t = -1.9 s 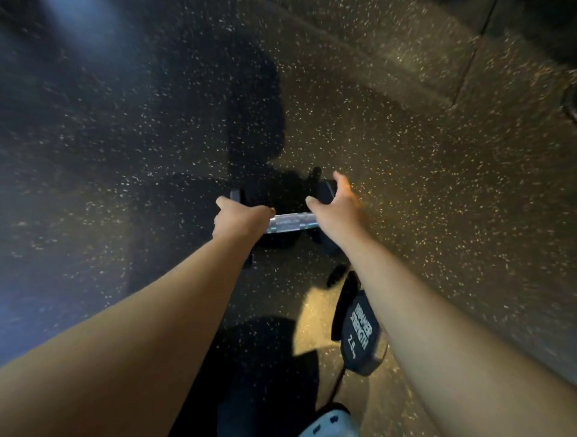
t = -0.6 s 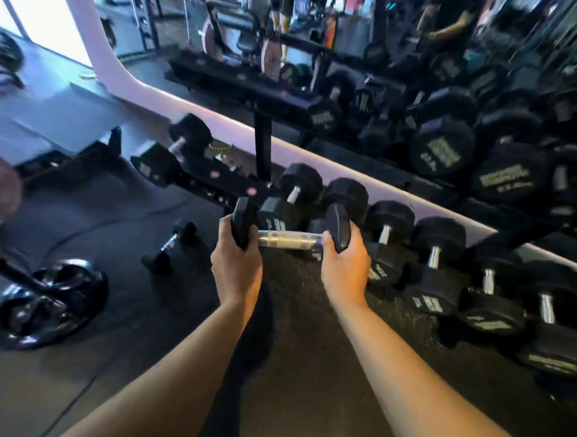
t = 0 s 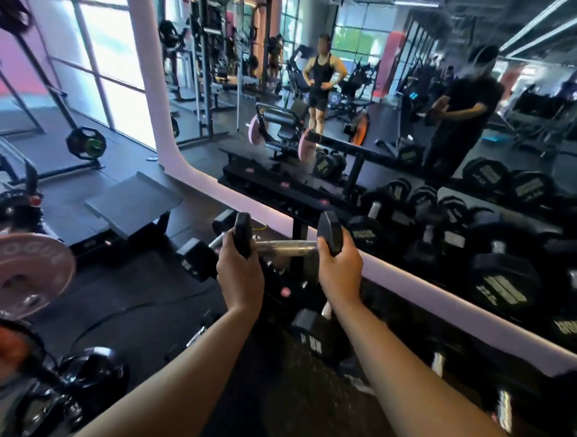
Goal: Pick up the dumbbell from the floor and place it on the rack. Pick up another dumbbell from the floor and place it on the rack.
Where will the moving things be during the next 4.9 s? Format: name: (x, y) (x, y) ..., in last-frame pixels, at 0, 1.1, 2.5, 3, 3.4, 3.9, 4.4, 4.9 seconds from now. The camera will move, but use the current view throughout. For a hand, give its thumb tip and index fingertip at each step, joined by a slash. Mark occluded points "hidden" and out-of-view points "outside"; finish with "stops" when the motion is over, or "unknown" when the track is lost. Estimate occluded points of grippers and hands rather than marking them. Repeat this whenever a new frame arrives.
small black dumbbell with chrome handle: (287, 248) (260, 136) (244, 161) stops
left hand: (248, 241)/(241, 233) (243, 138)/(236, 137) (237, 160)/(227, 161) (259, 140)/(244, 135) (335, 124)/(329, 122) (496, 179)/(496, 180) outside outside
right hand: (321, 237)/(331, 225) (273, 125)/(275, 118) (251, 149)/(252, 146) (270, 132)/(271, 133) (358, 123)/(359, 126) (552, 206)/(550, 213) outside outside

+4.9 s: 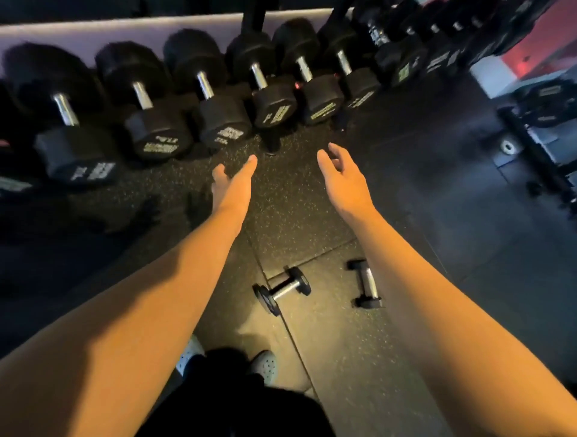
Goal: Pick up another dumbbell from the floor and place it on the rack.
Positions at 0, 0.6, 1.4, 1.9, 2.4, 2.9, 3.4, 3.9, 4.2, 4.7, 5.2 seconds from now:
small black dumbbell with chrome handle: (284, 290) (284, 290) (288, 294) (278, 269) (133, 125) outside outside outside outside outside outside
left hand: (254, 160)/(225, 166) (269, 258)/(246, 266) (270, 297)/(266, 296) (260, 278)/(250, 268) (82, 160)/(46, 130) outside unknown
right hand: (323, 153)/(329, 146) (296, 242)/(300, 232) (295, 280)/(296, 274) (295, 255)/(296, 246) (163, 80)/(169, 41) outside outside outside outside outside outside

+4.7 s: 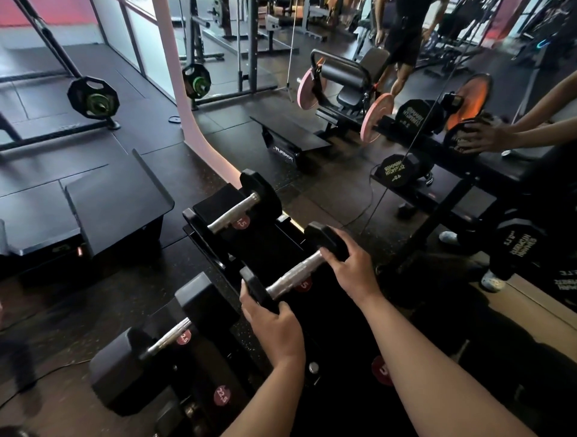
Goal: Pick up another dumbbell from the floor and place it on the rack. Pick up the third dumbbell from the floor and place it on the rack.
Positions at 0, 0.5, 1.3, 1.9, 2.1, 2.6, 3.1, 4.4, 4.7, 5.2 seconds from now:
left hand: (283, 304)/(247, 277) (288, 307)/(255, 279) (312, 280)/(260, 248) outside unknown
right hand: (321, 249)/(324, 230) (328, 255)/(334, 240) (359, 252)/(383, 228) unknown

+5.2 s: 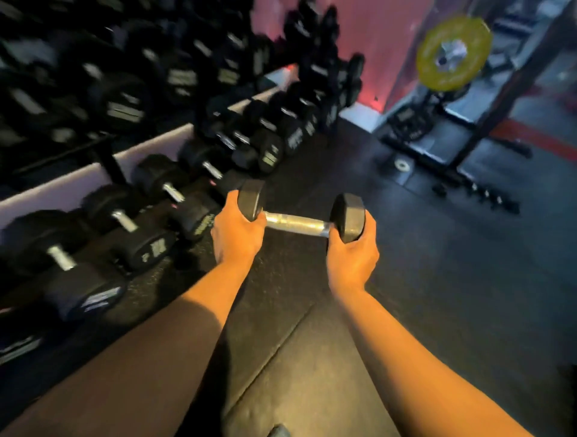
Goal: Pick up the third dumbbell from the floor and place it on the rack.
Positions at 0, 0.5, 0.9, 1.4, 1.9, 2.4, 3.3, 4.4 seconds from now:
thicker black dumbbell with chrome handle: (298, 224) outside outside hidden hidden hidden outside hidden
left hand: (264, 208)/(246, 197) outside unknown
right hand: (333, 225)/(361, 207) outside outside unknown

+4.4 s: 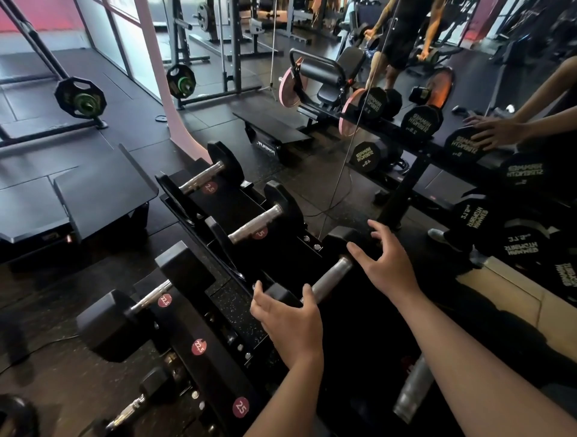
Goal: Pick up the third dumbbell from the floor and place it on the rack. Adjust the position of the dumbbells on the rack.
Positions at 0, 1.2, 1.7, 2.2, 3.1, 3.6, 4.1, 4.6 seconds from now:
left hand: (308, 280)/(262, 277) (163, 152)/(125, 154) (180, 184)/(163, 170) (180, 180)/(153, 167) (231, 231)/(217, 214) (228, 232)/(214, 218) (246, 226)/(201, 241) (296, 289)/(274, 285)
right hand: (351, 243)/(367, 220) (190, 143)/(210, 125) (216, 162)/(223, 146) (216, 158)/(219, 141) (278, 206)/(286, 191) (278, 204)/(284, 188) (300, 194)/(314, 176) (342, 253)/(347, 226)

